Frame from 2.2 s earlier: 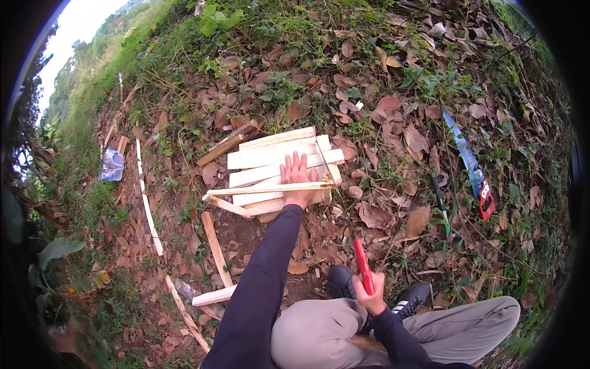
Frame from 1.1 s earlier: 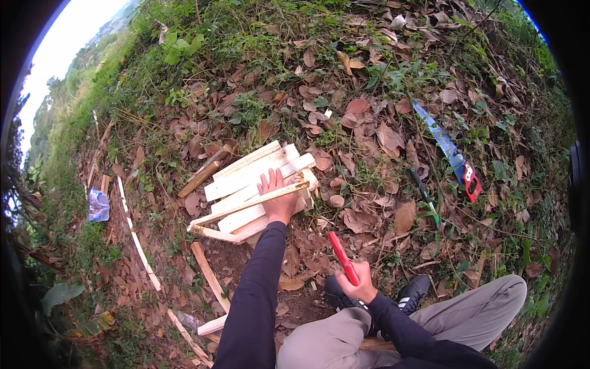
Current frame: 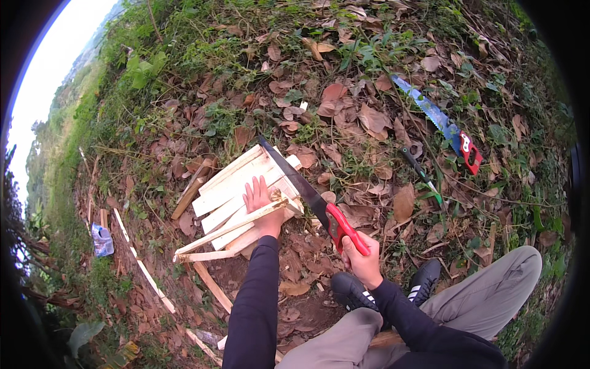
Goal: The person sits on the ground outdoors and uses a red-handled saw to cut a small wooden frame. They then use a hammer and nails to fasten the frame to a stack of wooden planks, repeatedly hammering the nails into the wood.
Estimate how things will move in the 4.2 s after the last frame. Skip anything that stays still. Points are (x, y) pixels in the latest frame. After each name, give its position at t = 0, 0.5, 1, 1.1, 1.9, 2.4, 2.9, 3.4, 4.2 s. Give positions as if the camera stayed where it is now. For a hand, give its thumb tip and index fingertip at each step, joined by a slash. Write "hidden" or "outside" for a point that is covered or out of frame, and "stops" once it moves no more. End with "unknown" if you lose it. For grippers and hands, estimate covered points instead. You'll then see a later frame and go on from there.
red-handled saw with dark blue blade: (309, 194) (304, 208) (306, 212) (300, 202) (317, 217) (306, 210) (302, 203) (307, 204) (306, 207)
right hand: (342, 239)/(343, 245) (325, 260)/(329, 261) (337, 262)/(340, 262) (330, 254)/(334, 256) (344, 272)/(352, 271) (327, 263)/(341, 269) (336, 258)/(347, 262) (340, 255)/(349, 256) (345, 251)/(349, 255)

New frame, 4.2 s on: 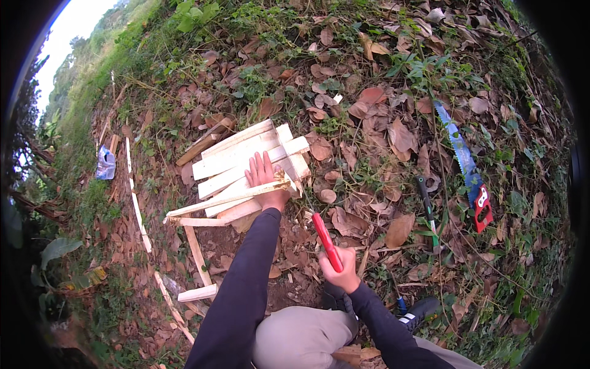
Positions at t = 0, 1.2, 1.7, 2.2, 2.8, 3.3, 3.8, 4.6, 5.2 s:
red-handled saw with dark blue blade: (305, 197) (301, 187) (296, 179) (307, 200) (304, 195) (364, 232) (390, 165) (391, 172) (391, 172)
small wooden frame with plank seat: (247, 173) (248, 173) (247, 171) (246, 173) (247, 171) (249, 167) (244, 169) (274, 242) (272, 247)
left hand: (279, 170)/(266, 150) (282, 167)/(267, 150) (283, 167)/(268, 150) (284, 169)/(269, 152) (284, 167)/(270, 150) (276, 164)/(268, 151) (201, 171)/(215, 150) (188, 223)/(187, 230) (230, 251)/(211, 251)
right hand: (325, 255)/(328, 260) (320, 242)/(327, 248) (315, 236)/(321, 242) (325, 259)/(327, 262) (321, 250)/(325, 255) (352, 291)/(356, 295) (387, 228)/(391, 219) (435, 242)/(436, 242) (402, 293)/(406, 287)

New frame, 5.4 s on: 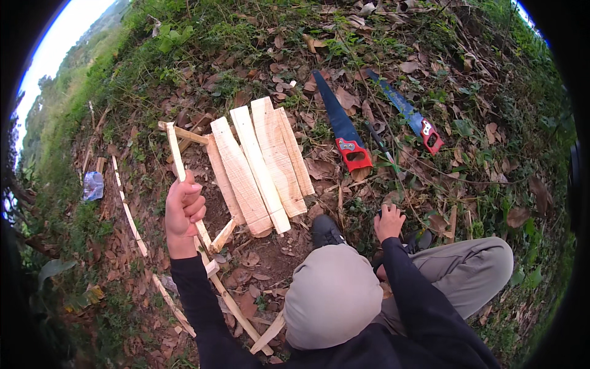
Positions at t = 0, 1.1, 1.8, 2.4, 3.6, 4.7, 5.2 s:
small wooden frame with plank seat: (245, 173) (218, 267) (233, 247) (270, 157) stops
green and black claw hammer: (385, 151) (385, 151) (385, 151) (385, 151) hidden (526, 70) (287, 164)
blue-handled chisel: hidden (264, 135) (227, 130) (409, 113) (396, 99) hidden (355, 78)
notched wooden block: hidden (242, 171) (215, 166) (210, 170) stops
left hand: (197, 183)/(185, 189) (196, 298)/(189, 305) (203, 274)/(198, 278) (240, 141)/(232, 152) (227, 227)/(217, 234) (294, 160)/(295, 149) (302, 162)/(301, 166)
right hand: (380, 217)/(384, 211) (255, 151)/(265, 144) (227, 144)/(237, 135) (403, 134)/(412, 135) (388, 116)/(397, 102) (524, 70)/(531, 62) (345, 107)/(362, 106)

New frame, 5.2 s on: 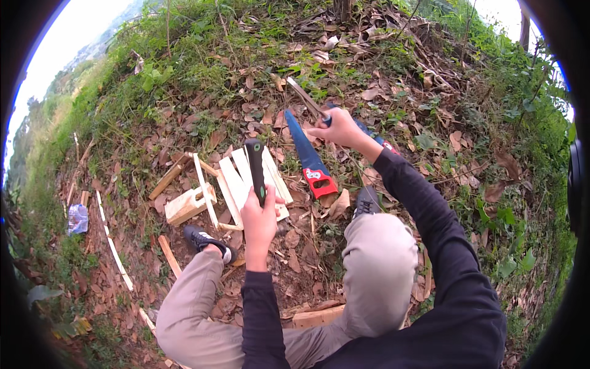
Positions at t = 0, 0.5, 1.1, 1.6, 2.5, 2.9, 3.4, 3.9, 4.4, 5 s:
green and black claw hammer: (260, 189) (250, 198) (230, 198) (268, 211) (310, 248) (304, 249) stops
blue-handled chisel: (315, 109) (340, 143) hidden hidden (261, 216) (254, 219) (249, 219) (250, 219) (240, 218) (236, 217)
left hand: (272, 187)/(273, 190) (262, 190)/(264, 195) (242, 189)/(247, 193) (283, 208)/(277, 218) (316, 247)/(308, 247) (310, 247)/(303, 247) stops
right hand: (308, 136)/(324, 133) (351, 138)/(352, 133) (549, 106)/(554, 113) unknown

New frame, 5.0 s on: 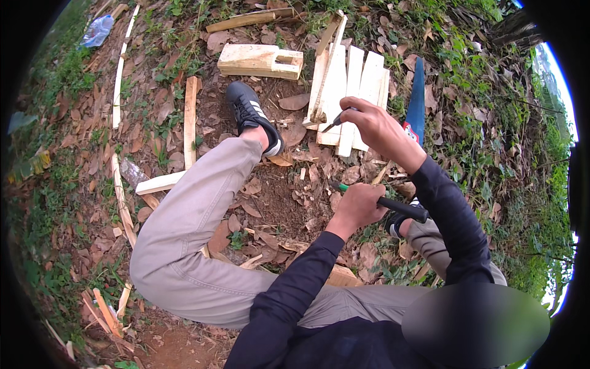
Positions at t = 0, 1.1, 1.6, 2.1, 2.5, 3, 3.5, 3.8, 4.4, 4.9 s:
green and black claw hammer: (373, 198) (349, 130) (359, 113) (414, 122) (459, 175) (448, 184) (382, 190) (379, 197) (410, 165) (460, 170)
blue-handled chisel: (338, 120) (339, 120) (343, 118) (347, 116) (347, 115) (351, 123) (315, 117) (308, 110) (345, 122) (352, 122)
left hand: (382, 203)/(378, 198) (356, 132)/(337, 117) (369, 119)/(349, 103) (379, 133)/(348, 107) (354, 117)/(342, 115) (359, 116)/(351, 120) (330, 108)/(326, 123) (325, 105)/(319, 118) (355, 114)/(345, 124) (356, 115)/(348, 125)
right hand: (357, 119)/(345, 118) (345, 117)/(333, 114) (368, 134)/(342, 113) (393, 133)/(394, 130) (488, 185)/(495, 179) (428, 198)/(426, 206) (377, 198)/(373, 213) (373, 203)/(368, 213) (401, 178)/(407, 185) (419, 172)/(419, 172)

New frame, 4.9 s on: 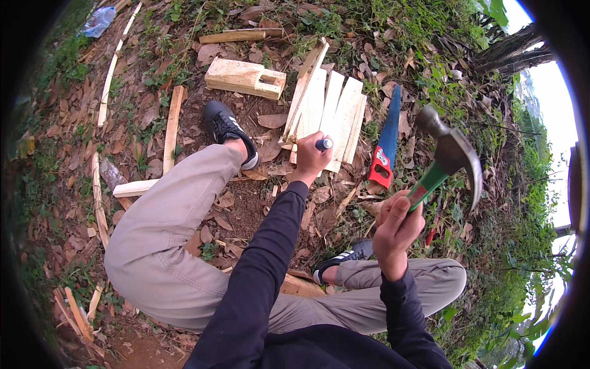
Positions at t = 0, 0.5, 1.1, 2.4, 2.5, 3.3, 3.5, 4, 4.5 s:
green and black claw hammer: (422, 189) (382, 180) (331, 135) (323, 134) stops
blue-handled chisel: (323, 144) (334, 152) (331, 158) (303, 157) (304, 157) (310, 155) (310, 155) (310, 155) (307, 167)
left hand: (328, 137)/(319, 147) (336, 143)/(330, 149) (333, 146)/(327, 155) (287, 143)/(292, 162) (290, 148)/(295, 164) (295, 148)/(300, 162) (294, 148)/(300, 162) (296, 149)/(300, 161) (316, 151)/(312, 163)
right hand: (382, 192)/(383, 192) (371, 184)/(372, 193) (316, 148)/(327, 152) (305, 147)/(322, 147) stops

